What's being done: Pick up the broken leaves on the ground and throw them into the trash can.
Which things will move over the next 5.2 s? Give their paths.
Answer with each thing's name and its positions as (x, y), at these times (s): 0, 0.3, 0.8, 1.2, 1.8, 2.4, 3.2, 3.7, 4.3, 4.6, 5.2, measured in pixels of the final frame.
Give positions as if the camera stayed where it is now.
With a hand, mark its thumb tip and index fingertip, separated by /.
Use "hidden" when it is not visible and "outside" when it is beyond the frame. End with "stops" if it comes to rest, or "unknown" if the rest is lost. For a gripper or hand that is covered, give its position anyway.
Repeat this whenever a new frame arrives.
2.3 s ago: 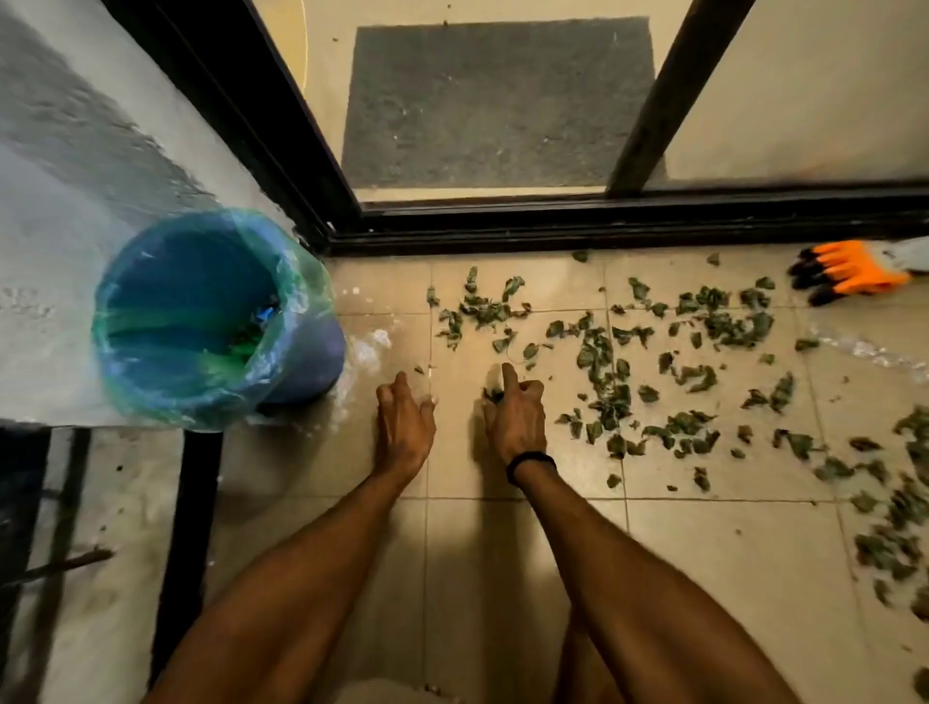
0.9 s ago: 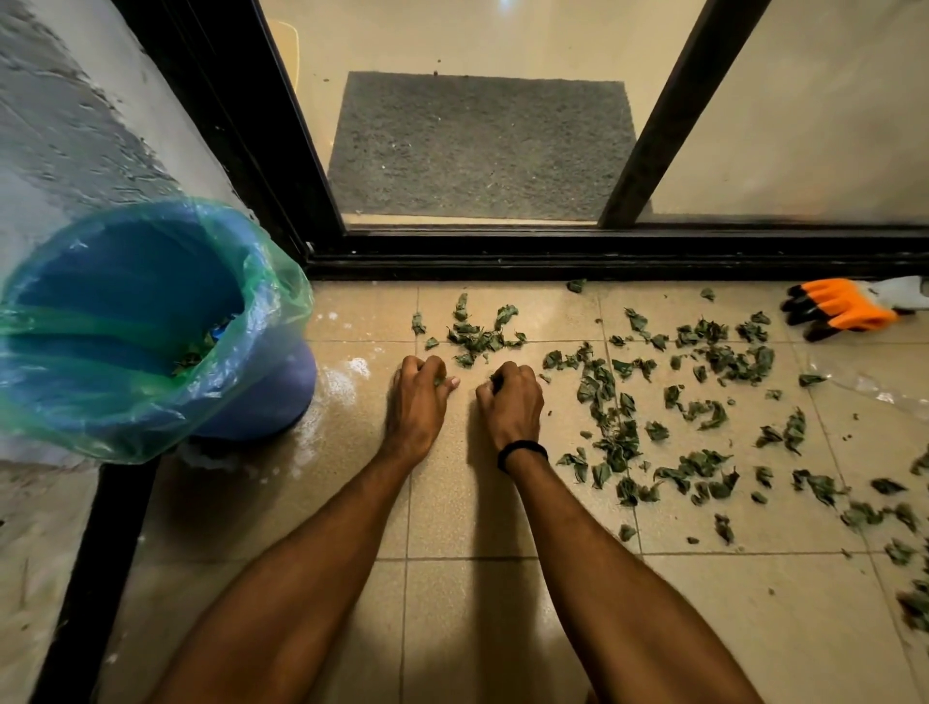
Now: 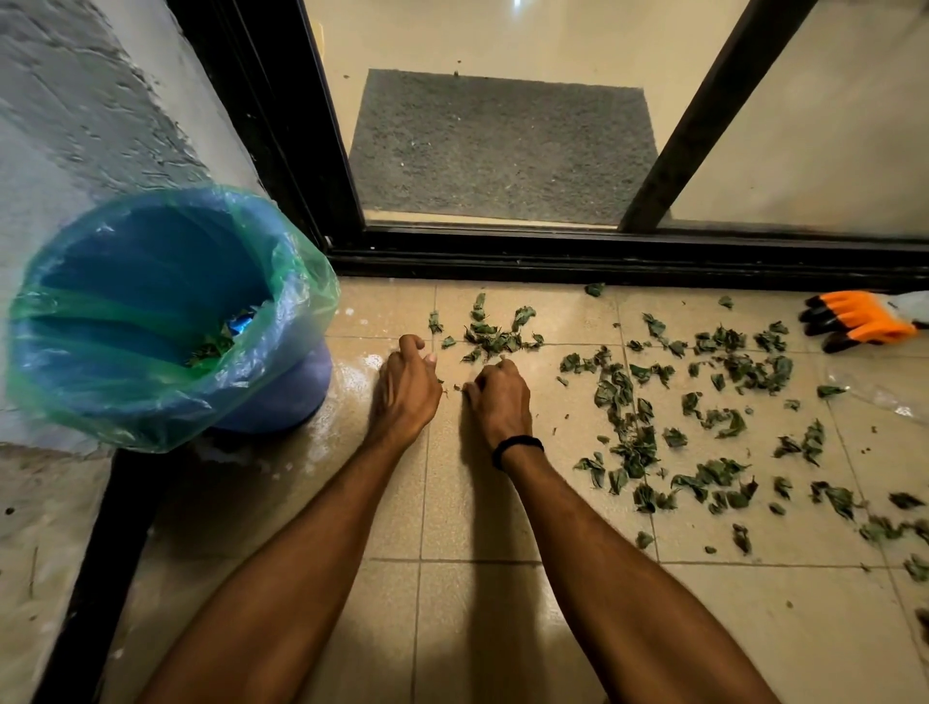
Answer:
small bunch of dried green leaves: (434, 324) (439, 329) (403, 352) (397, 388) (403, 392) (408, 395) hidden hidden hidden hidden hidden
small bunch of dried green leaves: (483, 377) (483, 376) (483, 374) (518, 393) (461, 393) (487, 396) (481, 389) (397, 244) hidden hidden hidden
left hand: (430, 354)/(419, 344) (455, 344)/(430, 323) (393, 345)/(407, 357) (398, 383)/(392, 380) (427, 386)/(414, 373) (408, 385)/(411, 367) (438, 372)/(433, 375) (242, 196)/(271, 240) (122, 224)/(139, 227) (268, 198)/(287, 189) (426, 373)/(432, 365)
right hand: (471, 382)/(479, 382) (476, 352)/(484, 349) (480, 380)/(482, 380) (521, 377)/(516, 370) (457, 390)/(456, 383) (482, 374)/(482, 370) (477, 366)/(477, 372) (372, 204)/(370, 203) (181, 154)/(183, 194) (378, 219)/(376, 219) (456, 419)/(452, 424)

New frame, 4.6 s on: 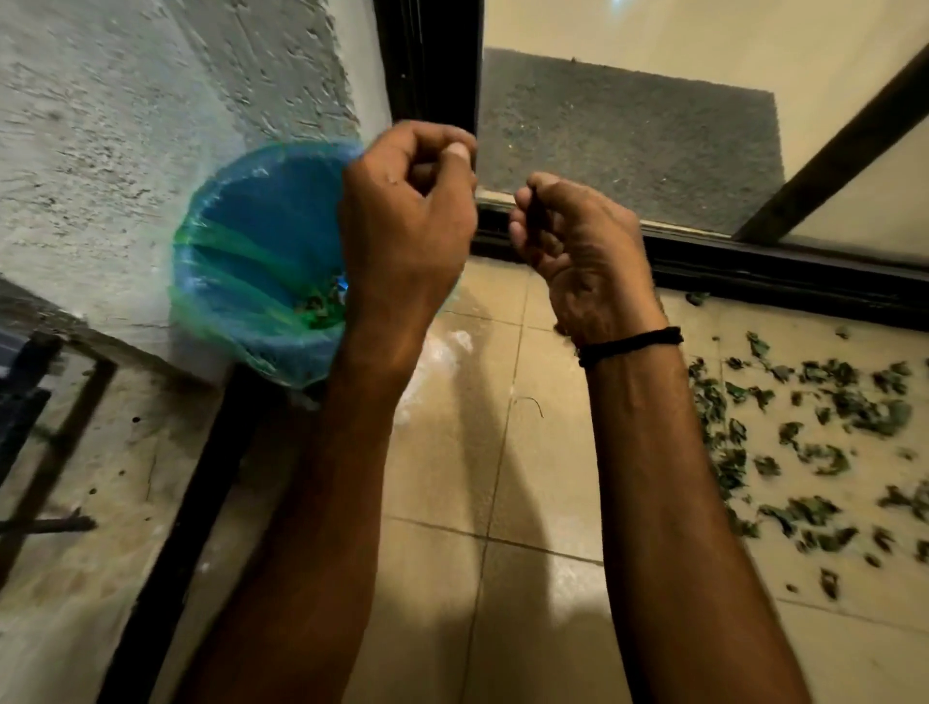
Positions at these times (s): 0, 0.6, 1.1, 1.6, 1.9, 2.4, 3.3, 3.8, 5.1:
cluster of crumpled green leaves: (574, 322) (574, 322) (574, 322) (571, 323) (563, 348) (559, 317) (554, 325) (551, 329) hidden
handful of curled green leaf pieces: (616, 321) (616, 321) (616, 321) (616, 321) (614, 327) (617, 331) (643, 343) (626, 316) (694, 391)
left hand: (449, 151)/(468, 145) (518, 355)/(526, 348) (553, 349)/(544, 325) (604, 362)/(595, 332) (571, 351)/(577, 342) (547, 304)/(556, 324) (586, 315)/(570, 304) (545, 294)/(558, 311) (601, 356)/(599, 357)
right hand: (530, 189)/(528, 188) (537, 406)/(532, 410) (610, 386)/(608, 385) (643, 392)/(633, 382) (622, 353)/(622, 325) (632, 342)/(633, 321) (650, 338)/(640, 328) (632, 310)/(632, 311) (687, 381)/(694, 379)

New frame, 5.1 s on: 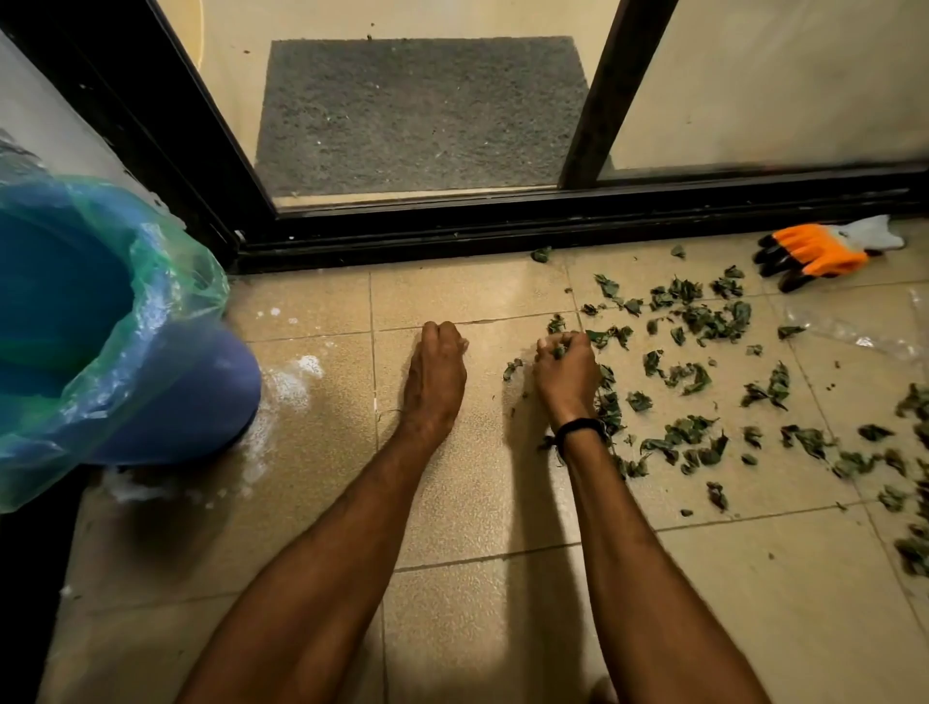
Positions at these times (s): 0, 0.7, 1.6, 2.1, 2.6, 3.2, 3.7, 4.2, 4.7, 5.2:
handful of curled green leaf pieces: (559, 350) (503, 362) hidden hidden hidden hidden hidden hidden hidden hidden
thin curved leaf stem: (389, 414) (389, 414) (389, 414) (389, 414) (380, 409) (368, 402) (383, 429) (390, 426) (375, 424) (391, 400)
left hand: (457, 342)/(457, 343) (436, 298)/(441, 302) outside (21, 162)/(73, 206) (362, 399)/(360, 399) (344, 413)/(339, 403) (380, 420)/(381, 412) (362, 423)/(366, 410) (332, 410)/(334, 410) (316, 415)/(317, 416)
right hand: (546, 343)/(553, 338) (502, 336)/(499, 343) outside (308, 254)/(311, 258) (402, 416)/(396, 423) (381, 386)/(382, 398) (386, 353)/(386, 371) (396, 355)/(398, 368) (381, 421)/(376, 425) (403, 391)/(401, 390)

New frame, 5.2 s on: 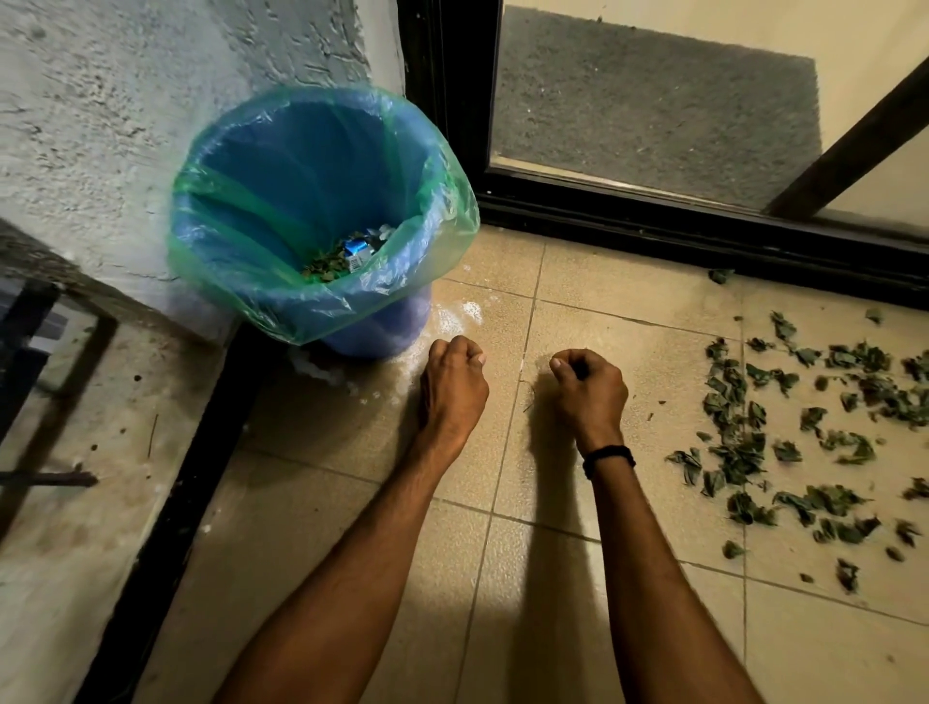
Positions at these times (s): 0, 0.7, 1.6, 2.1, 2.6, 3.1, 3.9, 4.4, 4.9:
thin curved leaf stem: (543, 366) (519, 377) hidden hidden hidden hidden hidden hidden hidden
handful of broken dark green leaves: hidden hidden hidden (692, 464) (692, 464) (701, 456) (693, 472) (706, 478) (732, 476)
large handful of broken green leaves: hidden hidden hidden (741, 508) (741, 508) (750, 519) (751, 505) (769, 522) (812, 520)
left hand: (478, 356)/(478, 358) (474, 355)/(474, 357) (515, 329)/(515, 328) (671, 293)/(672, 293) (769, 339)/(774, 329) (716, 468)/(711, 438) (686, 456)/(714, 464) (715, 463)/(738, 468) (771, 498)/(729, 460)
right hand: (559, 361)/(556, 360) (532, 381)/(538, 399) (417, 119)/(401, 109) (786, 106)/(769, 94) outside/(912, 307) (759, 537)/(769, 530) (757, 515)/(776, 504) (784, 532)/(786, 516) (817, 519)/(830, 512)

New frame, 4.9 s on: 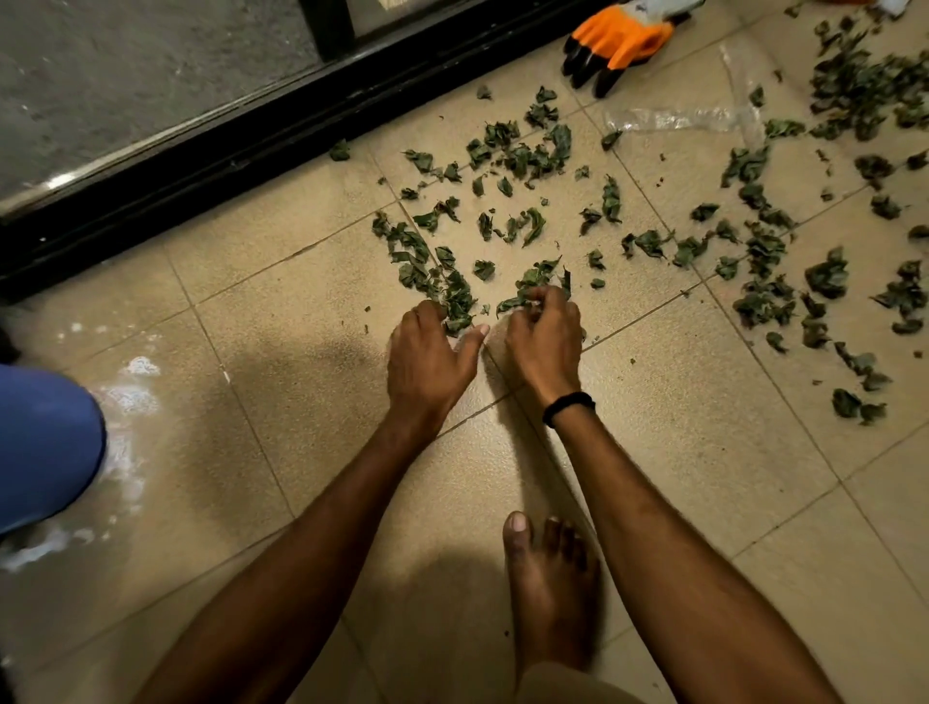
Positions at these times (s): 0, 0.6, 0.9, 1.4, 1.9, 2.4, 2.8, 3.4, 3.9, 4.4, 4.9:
handful of broken dark green leaves: (453, 325) (450, 340) (465, 313) (468, 332) (472, 352) (448, 302) (461, 292) (446, 286) (468, 304) (490, 323) (507, 343)
large handful of broken green leaves: (533, 306) (538, 323) (574, 325) (559, 289) (584, 309) (540, 279) (590, 299) (543, 325) (600, 335) (570, 349) (636, 342)
left hand: (477, 325)/(440, 315) (443, 333)/(454, 316) (480, 307)/(478, 317) (514, 334)/(508, 335) (472, 328)/(484, 345) (445, 302)/(461, 306) (473, 295)/(453, 284) (453, 273)/(466, 280) (493, 313)/(486, 309) (505, 315)/(506, 319) (534, 332)/(535, 346)
right hand: (521, 310)/(529, 295) (547, 309)/(539, 301) (565, 322)/(578, 322) (549, 291)/(567, 276) (584, 289)/(580, 291) (536, 277)/(536, 277) (590, 265)/(582, 275) (540, 325)/(537, 319) (580, 320)/(575, 321) (568, 334)/(563, 342) (643, 314)/(634, 316)

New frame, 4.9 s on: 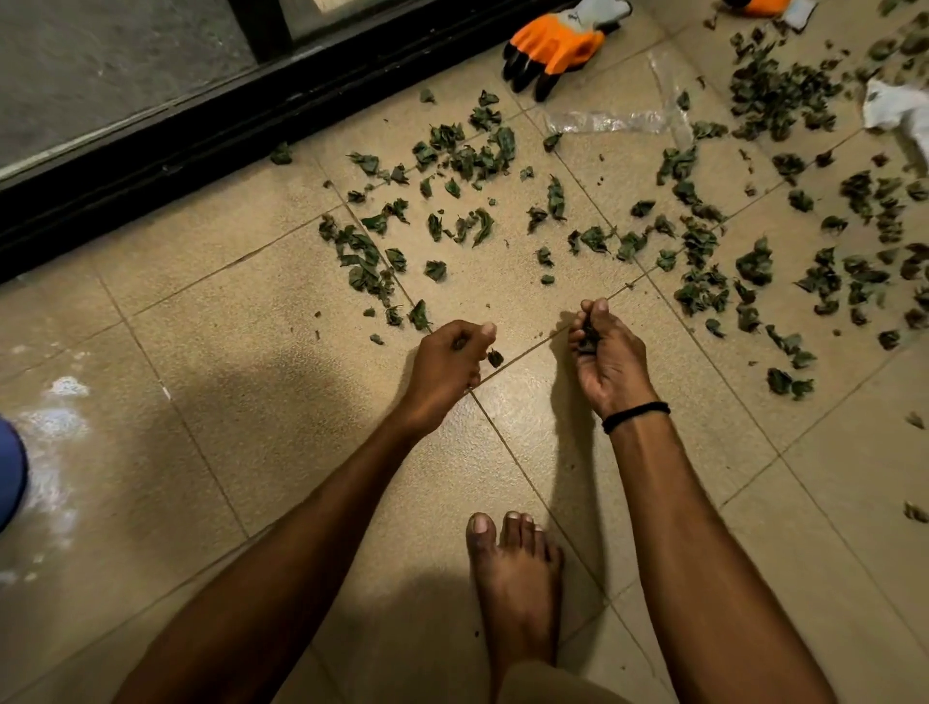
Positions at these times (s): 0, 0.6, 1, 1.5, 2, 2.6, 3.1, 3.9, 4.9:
handful of broken dark green leaves: (462, 341) (461, 341) (440, 359) (375, 324) (388, 314) (342, 289) (329, 271) (264, 314) outside
large handful of broken green leaves: (586, 334) (548, 282) (545, 296) (512, 293) (435, 299) (437, 257) (395, 256) (379, 276) outside
left hand: (486, 328)/(489, 342) (486, 337)/(489, 334) (446, 346)/(458, 338) (388, 310)/(377, 311) (400, 328)/(386, 303) (341, 279)/(350, 276) (344, 265)/(341, 278) (276, 307)/(299, 308) outside
right hand: (590, 307)/(582, 308) (542, 283)/(544, 285) (545, 275)/(538, 268) (496, 278)/(495, 294) (428, 303)/(437, 306) (434, 266)/(435, 263) (388, 254)/(402, 249) (367, 288)/(376, 297) outside

